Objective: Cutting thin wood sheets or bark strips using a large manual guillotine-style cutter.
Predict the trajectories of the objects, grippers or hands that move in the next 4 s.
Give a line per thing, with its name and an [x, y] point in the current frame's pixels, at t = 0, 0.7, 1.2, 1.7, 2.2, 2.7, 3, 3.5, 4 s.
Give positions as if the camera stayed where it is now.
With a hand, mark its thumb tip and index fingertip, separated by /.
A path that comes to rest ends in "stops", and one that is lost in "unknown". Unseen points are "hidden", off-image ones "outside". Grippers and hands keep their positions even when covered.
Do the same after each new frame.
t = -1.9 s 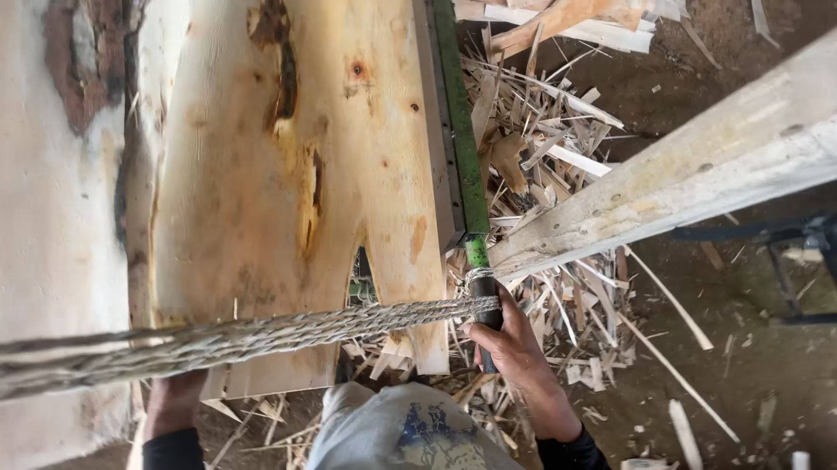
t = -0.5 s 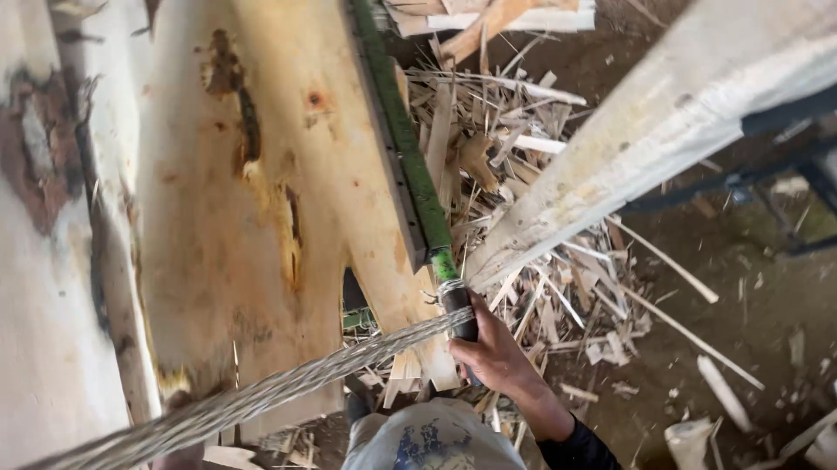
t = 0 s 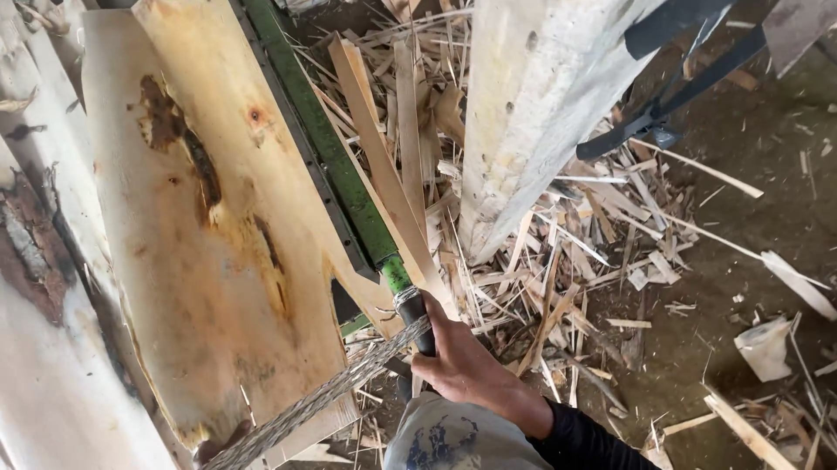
green guillotine blade lever with black handle: [332, 159] [334, 165] [342, 177] [339, 176] [369, 183] [343, 158] [317, 154] [319, 153] [322, 164]
thin pale wood sheet with dark knot: [229, 245] [213, 227] [221, 227] [215, 228] [274, 255] [256, 252] [270, 250] [288, 260] [285, 243]
right hand: [417, 360]/[416, 292] [422, 358]/[420, 286] [423, 355]/[425, 284] [418, 353]/[423, 286] [463, 347]/[466, 309] [457, 330]/[459, 300] [449, 332]/[435, 297] [449, 336]/[430, 302] [431, 350]/[430, 301]

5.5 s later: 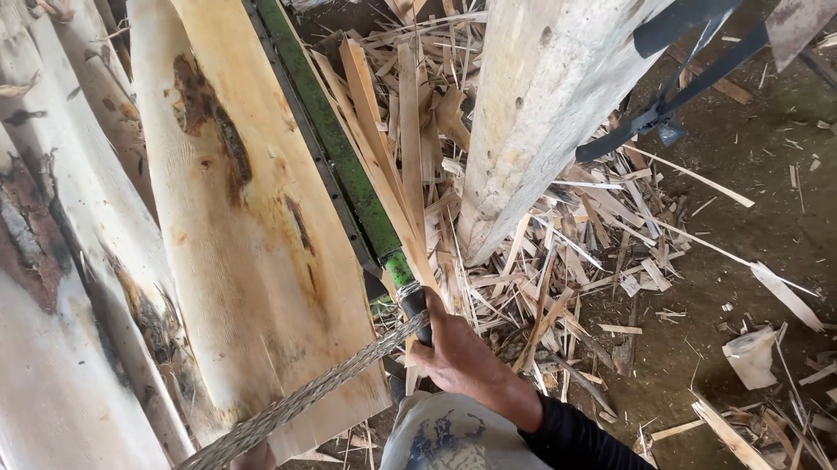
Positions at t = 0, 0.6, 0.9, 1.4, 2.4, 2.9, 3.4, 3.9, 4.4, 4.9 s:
green guillotine blade lever with black handle: [340, 157] [345, 155] [347, 162] [340, 163] [327, 170] [325, 160] [337, 157] [332, 154] [336, 160] [343, 159]
thin pale wood sheet with dark knot: [255, 228] [258, 223] [260, 225] [271, 215] [278, 252] [279, 239] [286, 219] [266, 221] [263, 227] [258, 224]
left hand: [256, 441]/[273, 426] [271, 394]/[277, 389] [274, 392]/[277, 387] [279, 385]/[276, 376] [300, 398]/[312, 383] [309, 415]/[334, 392] [318, 391]/[321, 376] [294, 391]/[290, 374] [292, 400]/[289, 383] [277, 408]/[280, 394]
right hand: [414, 345]/[424, 290] [418, 343]/[429, 288] [421, 339]/[428, 292] [419, 327]/[425, 287] [431, 330]/[434, 290] [427, 329]/[431, 287] [424, 338]/[427, 294] [412, 346]/[413, 300] stops

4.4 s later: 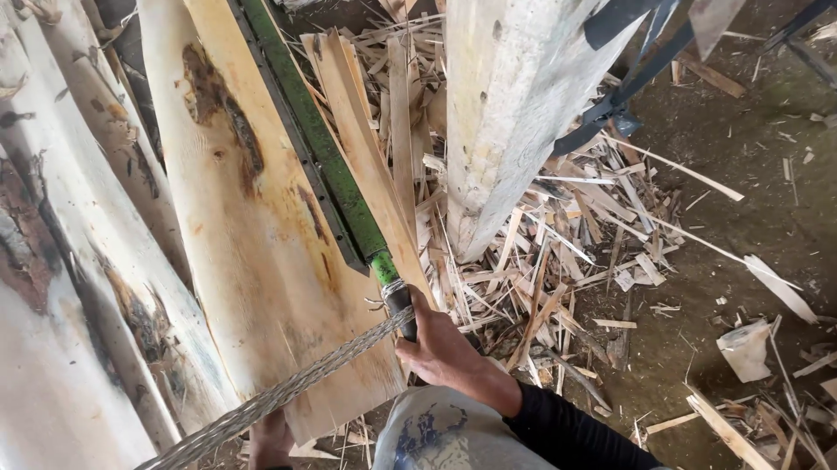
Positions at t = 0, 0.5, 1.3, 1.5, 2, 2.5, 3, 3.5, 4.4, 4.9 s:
green guillotine blade lever with black handle: [322, 154] [329, 153] [320, 154] [322, 153] [320, 155] [324, 161] [330, 150] [328, 153] [336, 161] [339, 164]
thin pale wood sheet with dark knot: [259, 222] [254, 219] [256, 226] [261, 232] [246, 233] [255, 225] [268, 225] stops
left hand: [289, 391]/[286, 375] [274, 399]/[278, 385] [309, 391]/[306, 381] [319, 397]/[320, 387] [295, 398]/[297, 391] [297, 397]/[295, 386] [310, 397]/[304, 385] [298, 396]/[298, 381] [300, 387]/[300, 380] [307, 397]/[303, 387]

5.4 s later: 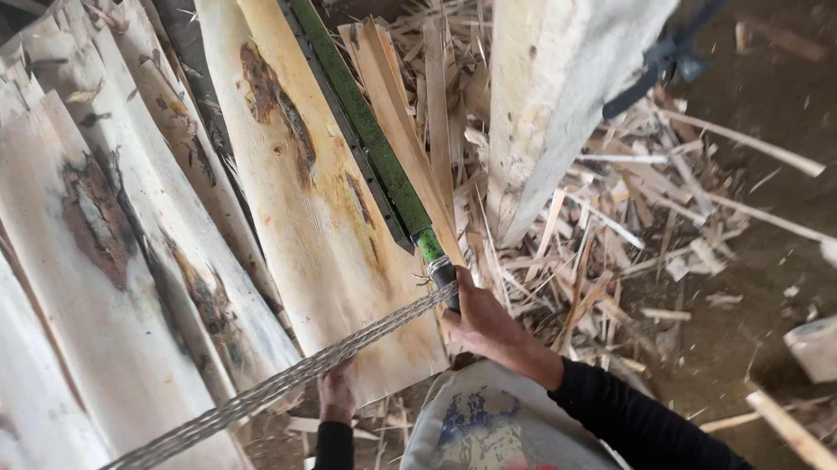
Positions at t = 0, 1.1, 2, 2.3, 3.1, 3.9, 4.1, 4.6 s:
green guillotine blade lever with black handle: [373, 146] [357, 138] [381, 141] [374, 138] [384, 142] [387, 146] [389, 145] [389, 153]
thin pale wood sheet with dark knot: [316, 209] [344, 217] [356, 211] [335, 206] [335, 200] [333, 199] [334, 198] [346, 207]
left hand: [351, 358]/[345, 346] [393, 379]/[407, 363] [405, 381]/[412, 364] [386, 357]/[387, 347] [393, 348]/[392, 337] [395, 377]/[394, 367] stops
right hand: [448, 315]/[456, 276] [467, 308]/[471, 272] [465, 323]/[468, 275] [451, 337]/[456, 284] [459, 328]/[466, 276] [464, 326]/[473, 276] [465, 328]/[475, 274] [474, 322]/[481, 287]

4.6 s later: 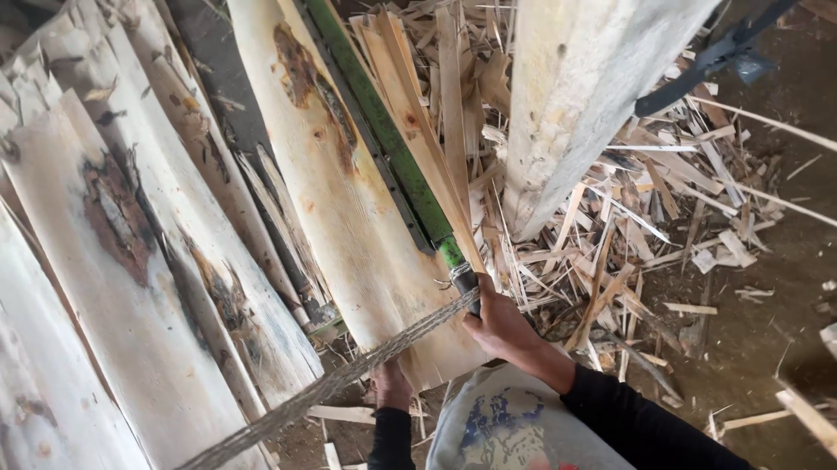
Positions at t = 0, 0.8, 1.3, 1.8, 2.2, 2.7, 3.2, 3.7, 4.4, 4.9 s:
green guillotine blade lever with black handle: [391, 144] [388, 144] [405, 148] [370, 134] [364, 136] [369, 140] [371, 136] [366, 140] [376, 147] [369, 143]
thin pale wood sheet with dark knot: [344, 196] [356, 183] [353, 192] [331, 178] [329, 183] [320, 194] [322, 193] [250, 221] [313, 215] [319, 216]
left hand: [389, 369]/[389, 364] [382, 314]/[403, 299] [399, 303]/[405, 293] [360, 304]/[368, 305] [359, 300]/[361, 298] [346, 326]/[345, 319] [355, 331]/[360, 329] [280, 361]/[297, 350] [368, 363]/[344, 354] [376, 353]/[369, 334]

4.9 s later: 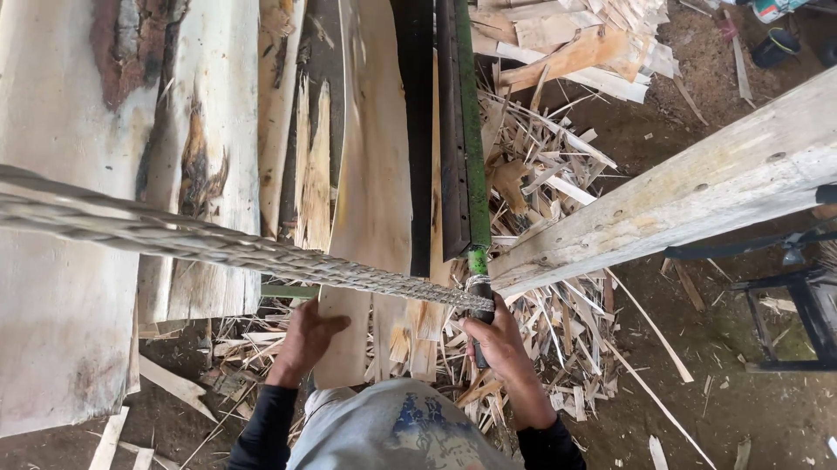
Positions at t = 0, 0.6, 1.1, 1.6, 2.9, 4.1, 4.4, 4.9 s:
green guillotine blade lever with black handle: [468, 150] [468, 152] [455, 151] [457, 152] [465, 162] [455, 166] [467, 155] [484, 163]
thin pale wood sheet with dark knot: [373, 176] [393, 167] [386, 166] [386, 166] [384, 172] [395, 160] [390, 153] [374, 191]
left hand: [346, 320]/[345, 300] [353, 293]/[352, 284] [356, 287]/[351, 275] [353, 284]/[349, 268] [355, 276]/[353, 260] [364, 269]/[358, 263] [344, 268]/[351, 264] [318, 317]/[319, 304]
right hand: [463, 321]/[474, 296] [465, 318]/[477, 290] [459, 317]/[471, 294] [462, 321]/[475, 300] [466, 330]/[480, 304] [447, 337]/[464, 322] [466, 331]/[465, 321] [476, 314]/[478, 299]

